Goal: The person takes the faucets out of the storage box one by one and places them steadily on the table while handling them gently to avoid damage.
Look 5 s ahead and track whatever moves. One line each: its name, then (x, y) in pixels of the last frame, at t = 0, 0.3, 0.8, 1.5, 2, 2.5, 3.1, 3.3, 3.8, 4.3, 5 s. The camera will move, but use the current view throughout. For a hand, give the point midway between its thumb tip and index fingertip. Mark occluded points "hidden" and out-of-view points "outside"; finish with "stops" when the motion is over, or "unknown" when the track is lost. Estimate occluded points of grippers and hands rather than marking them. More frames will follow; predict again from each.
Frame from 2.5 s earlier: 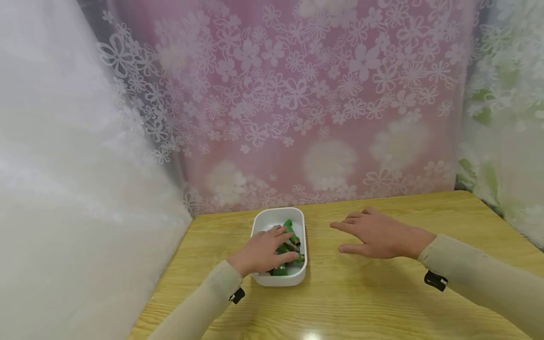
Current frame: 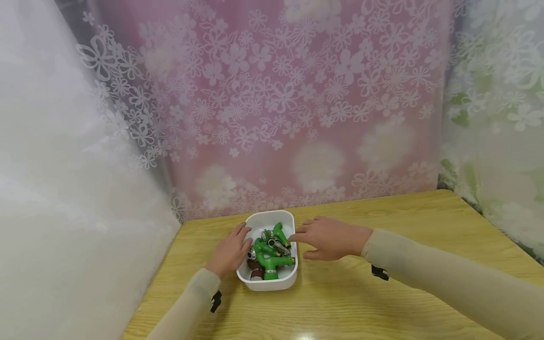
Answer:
green faucet: (274, 263) (274, 263) (274, 263) (274, 263) (271, 266) (270, 268) (269, 267) (269, 266) (269, 257) (282, 245) (307, 236)
right hand: (301, 248) (291, 248) (277, 249) (269, 258) (270, 267) (272, 269) (272, 267) (270, 263) (272, 252) (283, 243) (310, 239)

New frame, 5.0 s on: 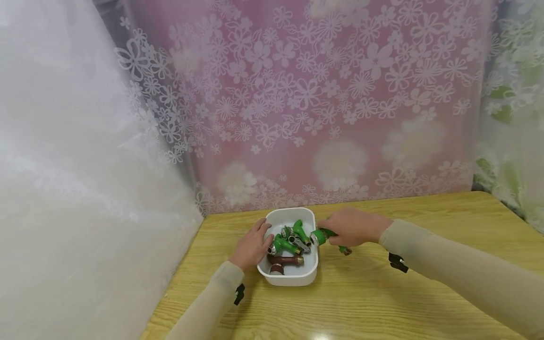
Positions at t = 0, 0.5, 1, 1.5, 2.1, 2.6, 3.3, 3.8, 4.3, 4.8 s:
right hand: (330, 238) (341, 236) (341, 237) (338, 236) (333, 236) stops

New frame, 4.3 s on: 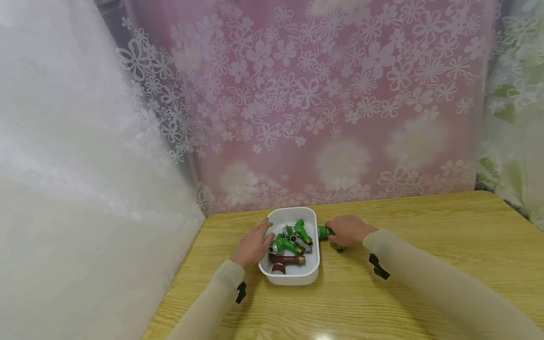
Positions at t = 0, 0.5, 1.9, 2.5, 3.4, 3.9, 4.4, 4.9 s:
right hand: (334, 235) (334, 235) (327, 228) (310, 226) (294, 233) (296, 237) (293, 235) (292, 231)

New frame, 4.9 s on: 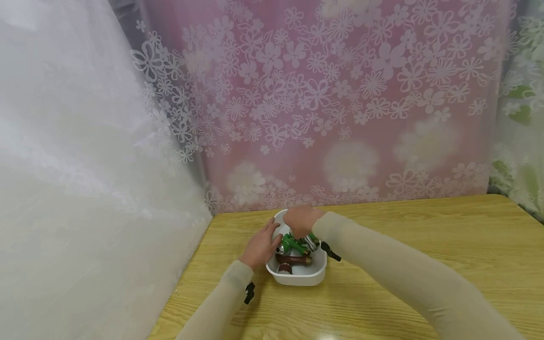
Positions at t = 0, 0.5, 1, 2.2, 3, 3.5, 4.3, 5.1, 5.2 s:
silver metal faucet: (309, 242) (304, 244) (301, 243) (301, 246) (303, 233) (318, 228) (346, 231) (363, 234) (363, 235)
right hand: (300, 232) (299, 232) (303, 235) (307, 245) (309, 239) (320, 235) (351, 236) (366, 240) (366, 240)

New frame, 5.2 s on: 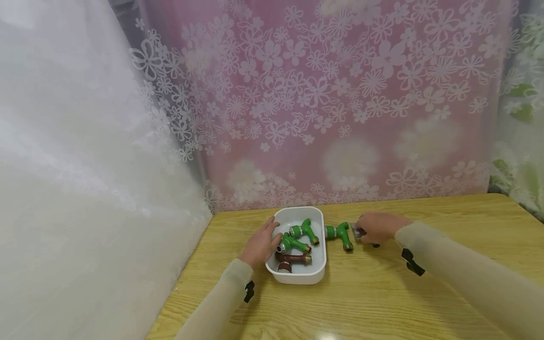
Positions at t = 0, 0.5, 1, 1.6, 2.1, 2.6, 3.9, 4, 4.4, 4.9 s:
silver metal faucet: (363, 233) (364, 228) (365, 226) (363, 227) (364, 229) (366, 228) (370, 224) stops
right hand: (366, 239) (366, 234) (365, 233) (362, 233) (362, 232) (363, 229) (329, 225) (325, 226) (314, 225) (304, 225)

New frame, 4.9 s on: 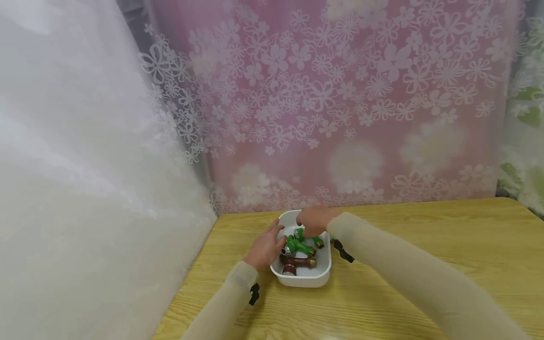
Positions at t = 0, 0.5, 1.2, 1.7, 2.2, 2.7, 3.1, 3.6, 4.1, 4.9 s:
green faucet: (309, 236) (308, 236) (308, 235) (308, 236) (309, 238) (310, 237) (308, 233) (308, 230) (311, 229) (334, 226)
right hand: (306, 230) (305, 229) (307, 230) (308, 234) (309, 235) (310, 235) (309, 233) (307, 231) (311, 231) (334, 228)

